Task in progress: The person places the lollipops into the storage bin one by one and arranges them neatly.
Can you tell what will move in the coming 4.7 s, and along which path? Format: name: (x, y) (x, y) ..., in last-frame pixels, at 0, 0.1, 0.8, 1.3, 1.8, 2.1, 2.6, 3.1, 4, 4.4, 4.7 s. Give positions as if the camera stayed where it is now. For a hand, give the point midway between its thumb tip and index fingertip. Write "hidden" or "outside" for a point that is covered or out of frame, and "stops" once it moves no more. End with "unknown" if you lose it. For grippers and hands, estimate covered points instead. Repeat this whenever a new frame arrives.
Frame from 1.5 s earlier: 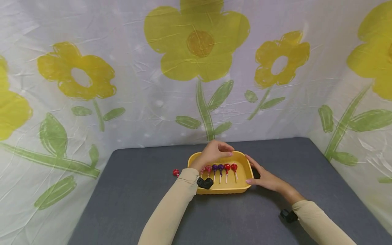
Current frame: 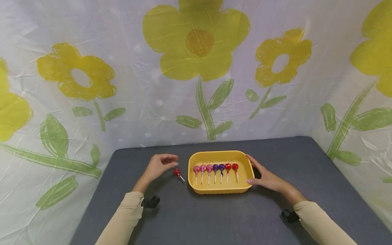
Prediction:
red lollipop: (178, 174) (178, 174) (179, 173) (179, 175) (177, 170) (178, 165) (184, 157) (203, 149) (233, 150) (236, 151) (240, 154)
left hand: (175, 161) (175, 162) (174, 169) (175, 170) (174, 167) (175, 161) (182, 153) (200, 144) (229, 145) (233, 147) (236, 150)

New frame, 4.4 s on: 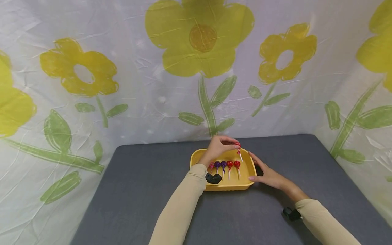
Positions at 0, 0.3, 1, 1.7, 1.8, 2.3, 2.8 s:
red lollipop: (238, 149) (242, 152) (245, 159) (244, 163) stops
left hand: (235, 145) (238, 148) (242, 155) (242, 159) stops

